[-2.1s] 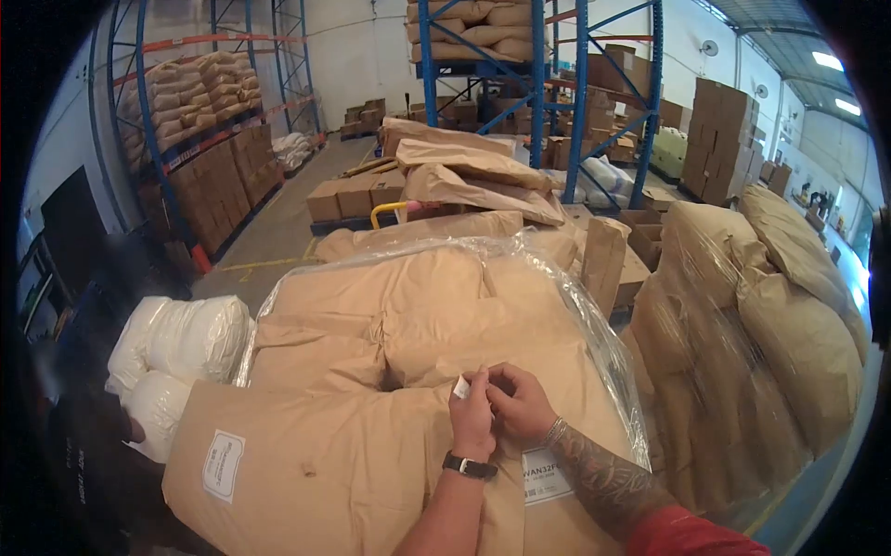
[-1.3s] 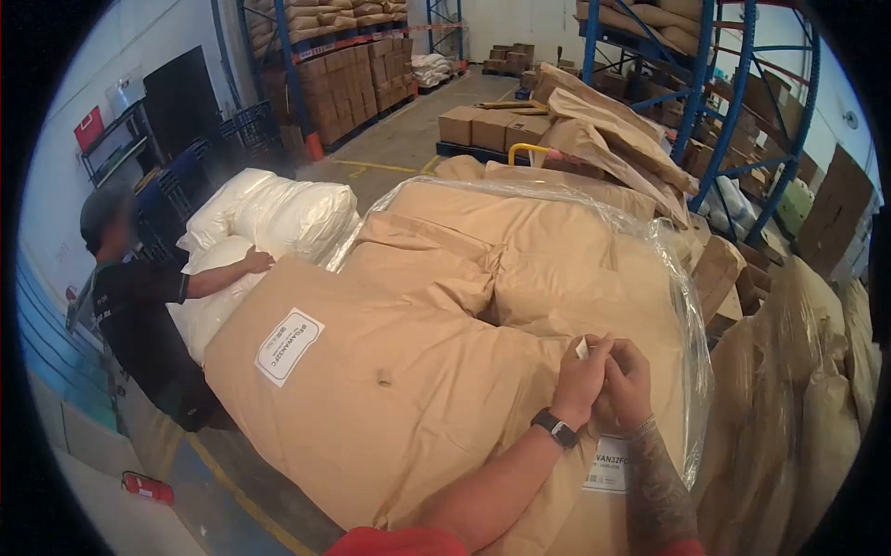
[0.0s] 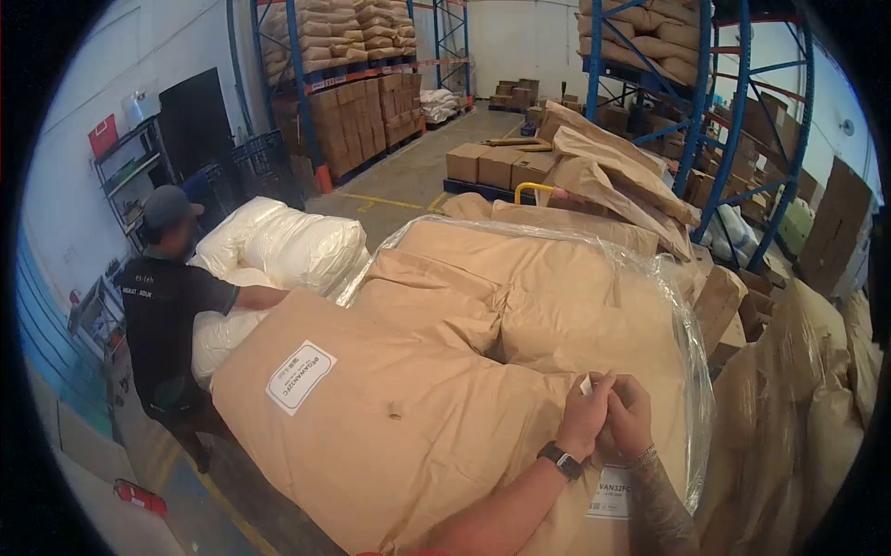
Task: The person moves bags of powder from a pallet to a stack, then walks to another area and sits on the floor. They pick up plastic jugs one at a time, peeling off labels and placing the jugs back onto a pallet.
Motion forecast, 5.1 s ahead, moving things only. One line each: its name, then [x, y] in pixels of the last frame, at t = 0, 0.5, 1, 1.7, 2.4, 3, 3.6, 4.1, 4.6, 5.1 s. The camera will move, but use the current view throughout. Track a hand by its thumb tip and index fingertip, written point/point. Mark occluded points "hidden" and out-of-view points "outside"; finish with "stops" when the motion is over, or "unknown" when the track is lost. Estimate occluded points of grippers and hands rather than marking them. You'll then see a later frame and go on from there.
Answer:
small white paper piece: [586, 385] [588, 384] [586, 385] [587, 386] [589, 386] [588, 386] [588, 387] [588, 386] [587, 382] [610, 393]
left hand: [609, 373]/[608, 381] [610, 374]/[610, 382] [609, 373]/[608, 381] [610, 373]/[611, 381] [610, 374]/[610, 381] [610, 374]/[610, 381] [611, 374]/[611, 381] [608, 374]/[611, 381] [610, 372]/[613, 378] [631, 389]/[623, 396]
right hand: [606, 390]/[602, 382] [607, 391]/[601, 383] [606, 390]/[601, 381] [606, 390]/[601, 381] [605, 390]/[600, 384] [606, 389]/[601, 383] [607, 389]/[601, 380] [606, 389]/[601, 381] [616, 396]/[617, 381] outside

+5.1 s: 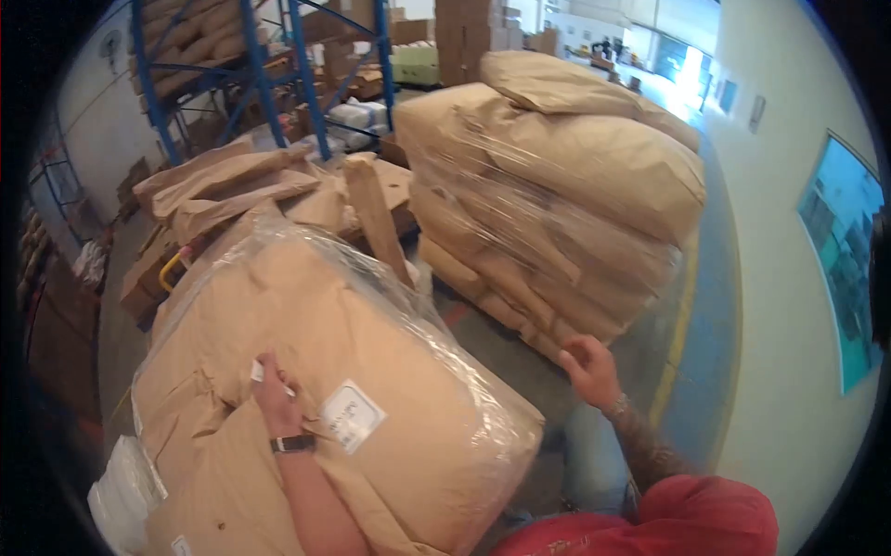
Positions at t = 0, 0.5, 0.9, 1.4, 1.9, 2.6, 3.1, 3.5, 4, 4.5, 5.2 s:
small white paper piece: [258, 371] [285, 369] hidden hidden hidden [315, 362] [278, 397] [310, 330] [320, 323] [349, 325] [371, 317]
left hand: [267, 351]/[269, 361] [298, 356]/[295, 360] [283, 390]/[276, 386] [291, 386]/[277, 386] [290, 389]/[279, 389] [319, 354]/[306, 357] [289, 377]/[279, 382] [320, 301]/[315, 310] [329, 298]/[327, 305] [359, 301]/[357, 306] [381, 305]/[369, 303]
right hand: [563, 356]/[568, 346] [620, 441]/[622, 431] [601, 383]/[603, 382] [606, 381]/[609, 377] [586, 371]/[588, 370] [515, 339]/[506, 328] [400, 394]/[384, 370] unknown

